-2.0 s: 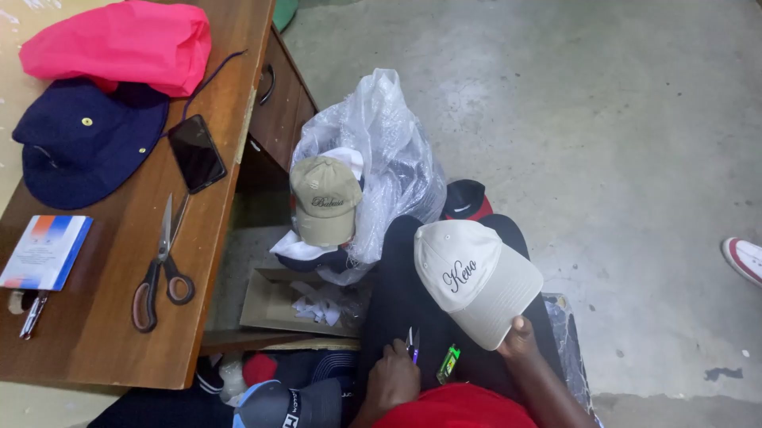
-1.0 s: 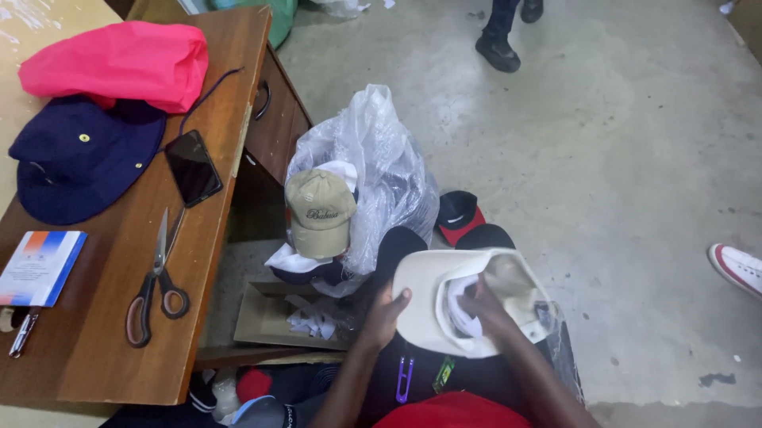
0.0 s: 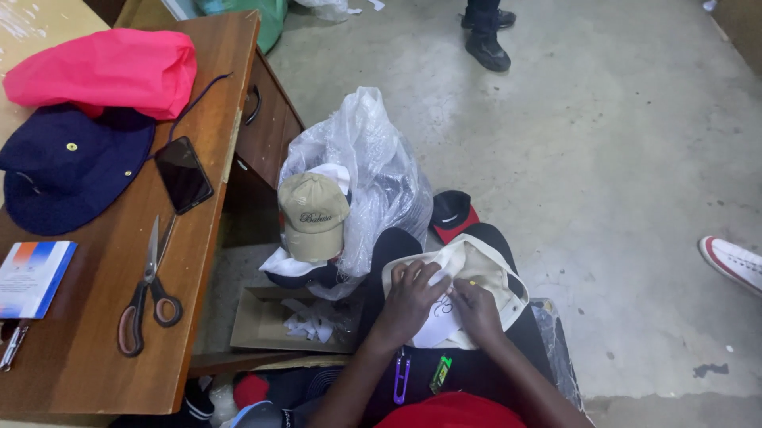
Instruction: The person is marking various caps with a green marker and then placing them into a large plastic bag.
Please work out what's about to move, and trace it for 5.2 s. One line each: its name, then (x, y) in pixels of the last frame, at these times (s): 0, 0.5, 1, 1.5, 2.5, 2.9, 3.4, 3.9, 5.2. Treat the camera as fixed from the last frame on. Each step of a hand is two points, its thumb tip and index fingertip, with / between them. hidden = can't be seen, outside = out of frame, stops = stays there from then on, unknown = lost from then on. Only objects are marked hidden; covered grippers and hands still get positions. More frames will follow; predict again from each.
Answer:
cream cap embroidered Kevo: (458, 289) (459, 289) (457, 287) (457, 290) (473, 282) (468, 278) (465, 278) (475, 272) (468, 292)
white embroidery backing paper: (438, 319) (443, 321) (435, 312) (440, 318) (448, 299) (450, 295) (445, 297) (461, 287) (449, 296)
left hand: (435, 291)/(449, 281) (438, 292)/(442, 292) (422, 285)/(431, 280) (439, 300)/(433, 286) (450, 301)/(442, 287) (440, 304)/(445, 311) (443, 294)/(435, 298) (449, 298)/(443, 307) (435, 310)/(448, 306)
right hand: (446, 290)/(449, 286) (441, 293)/(445, 291) (438, 286)/(454, 293) (443, 280)/(454, 299) (457, 267)/(462, 272) (466, 265)/(475, 287) (454, 262)/(462, 282) (480, 251)/(480, 268) (454, 304)/(445, 297)

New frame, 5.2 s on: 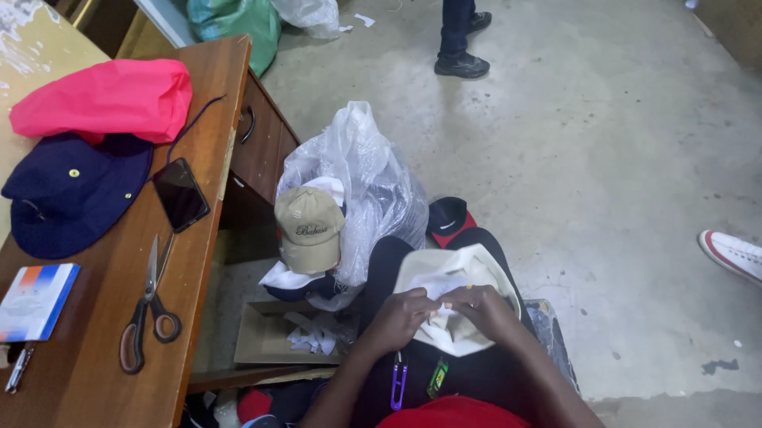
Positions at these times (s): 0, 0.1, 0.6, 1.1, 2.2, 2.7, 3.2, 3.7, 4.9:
cream cap embroidered Kevo: (458, 295) (461, 296) (458, 301) (459, 301) (459, 319) (457, 314) (457, 314) (459, 314) (451, 313)
white embroidery backing paper: (441, 300) (442, 301) (435, 307) (435, 305) (459, 321) (456, 325) (457, 329) (452, 331) (444, 325)
left hand: (427, 314)/(440, 309) (427, 313)/(442, 304) (446, 335)/(436, 314) (430, 327)/(437, 323) (451, 327)/(458, 328) (446, 321)/(467, 319) (450, 323)/(467, 318) (452, 317)/(471, 320) (451, 294)/(454, 298)
right hand: (446, 307)/(437, 301) (450, 301)/(442, 300) (453, 295)/(449, 301) (447, 305)/(443, 308) (479, 331)/(483, 339) (470, 322)/(468, 325) (466, 326)/(467, 322) (464, 328)/(468, 336) (461, 303)/(459, 316)

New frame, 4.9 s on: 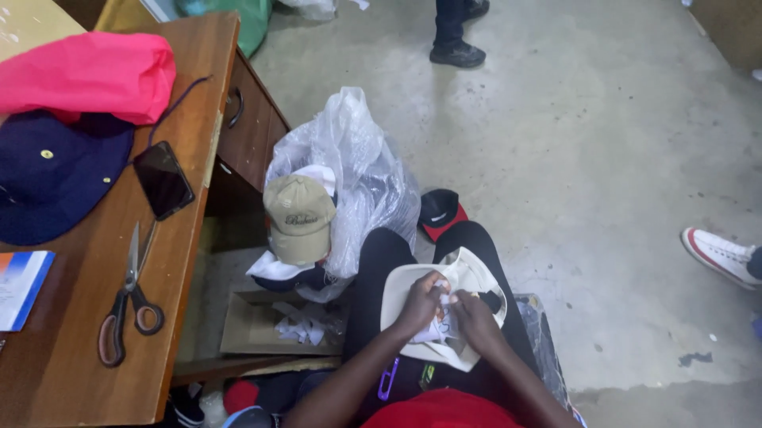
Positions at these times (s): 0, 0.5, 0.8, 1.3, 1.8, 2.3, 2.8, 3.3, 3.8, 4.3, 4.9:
cream cap embroidered Kevo: (443, 307) (447, 304) (451, 300) (450, 301) (448, 301) (449, 302) (455, 298) (451, 299) (446, 297) (450, 294) (455, 292)
left hand: (443, 288)/(446, 292) (452, 307)/(450, 294) (446, 316)/(437, 309) (450, 318)/(444, 321) (451, 327)/(443, 319) (445, 344)/(449, 351) (416, 273)/(413, 285) (433, 290)/(433, 284) (438, 291)/(441, 293) stops
right hand: (453, 298)/(450, 310) (451, 293)/(448, 299) (458, 290)/(450, 297) (454, 289)/(449, 299) (444, 296)/(448, 313) (443, 297)/(458, 311) (446, 295)/(452, 290) (447, 297)/(447, 294) (435, 293)/(443, 290) (443, 292)/(448, 287) (446, 278)/(444, 280)

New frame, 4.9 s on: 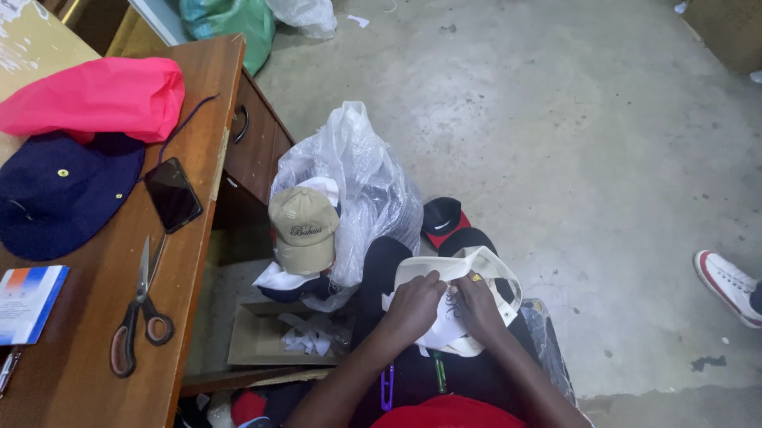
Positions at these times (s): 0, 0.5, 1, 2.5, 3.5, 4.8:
cream cap embroidered Kevo: (457, 297) (456, 297) (456, 299) (467, 277) (458, 276) (455, 289)
white embroidery backing paper: (441, 325) (439, 326) (433, 333) (433, 325) (409, 330) (379, 393)
left hand: (438, 296)/(442, 295) (442, 294)/(442, 299) (444, 303)/(445, 294) (459, 311)/(448, 304) (408, 311)/(428, 296) (445, 300)/(449, 300)
right hand: (448, 283)/(447, 286) (447, 285)/(452, 288) (446, 290)/(450, 300) (475, 263)/(468, 279) (469, 267)/(466, 270) (453, 301)/(448, 301)

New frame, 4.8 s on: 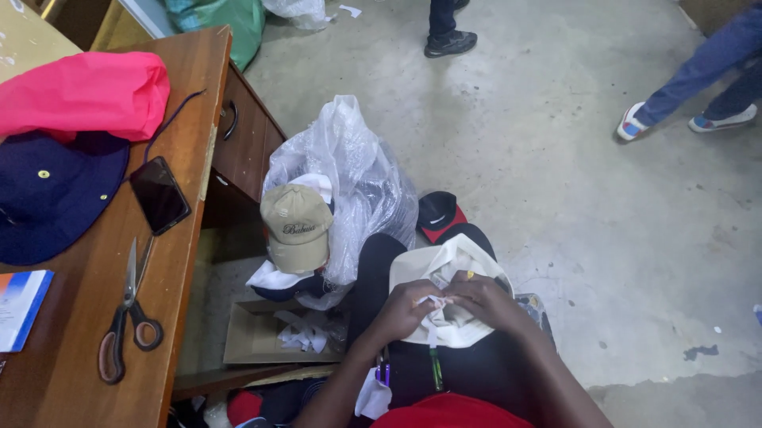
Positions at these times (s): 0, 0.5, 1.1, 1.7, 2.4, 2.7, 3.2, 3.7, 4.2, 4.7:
cream cap embroidered Kevo: (450, 288) (451, 291) (451, 294) (460, 278) (414, 280) (282, 322) (256, 422) stops
white embroidery backing paper: (373, 395) (373, 395) (373, 395) (373, 395) (373, 395) (373, 395) (367, 393) (305, 351) (296, 341) (242, 333)
left hand: (440, 299)/(443, 298) (439, 308)/(443, 313) (441, 311)/(446, 318) (424, 293)/(425, 276) (377, 296)/(380, 286) (266, 376)/(275, 369) (355, 396)/(349, 358) (314, 346)/(317, 359) (299, 336)/(297, 338) (331, 328)/(339, 329)
right hand: (448, 300)/(443, 299) (448, 273)/(447, 287) (444, 314)/(441, 308) (452, 266)/(463, 276) (403, 290)/(429, 310) (419, 290)/(428, 311) (444, 364)/(455, 346) (413, 322)/(405, 324) (340, 358)/(336, 352) (336, 357)/(327, 342)

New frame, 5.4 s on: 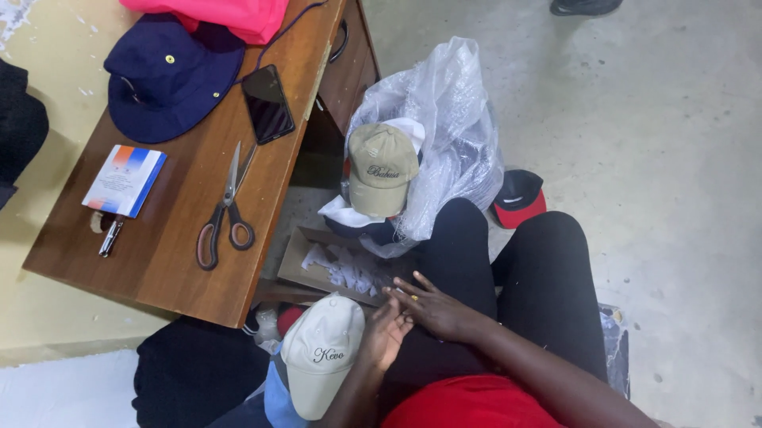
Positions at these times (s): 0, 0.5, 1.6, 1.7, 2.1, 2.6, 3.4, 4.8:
khaki embroidered cap: (382, 169) (382, 169) (382, 169) (382, 169) (382, 169) (380, 171) (398, 145) (547, 297)
purple thread snips: (440, 336) (440, 336) hidden hidden (444, 288) (388, 211) hidden (509, 307)
left hand: (395, 300)/(401, 297) (397, 299)/(397, 288) (437, 303)/(437, 301) (437, 299)/(442, 293) (433, 299)/(438, 292) (387, 218)/(380, 207) (361, 172)/(363, 166) (529, 308)/(521, 275)
right hand: (408, 314)/(388, 291) (407, 325)/(385, 297) (441, 271)/(453, 253) (441, 270)/(458, 248) (446, 274)/(458, 251) (466, 261)/(471, 253) (474, 255)/(464, 248) (540, 331)/(510, 293)

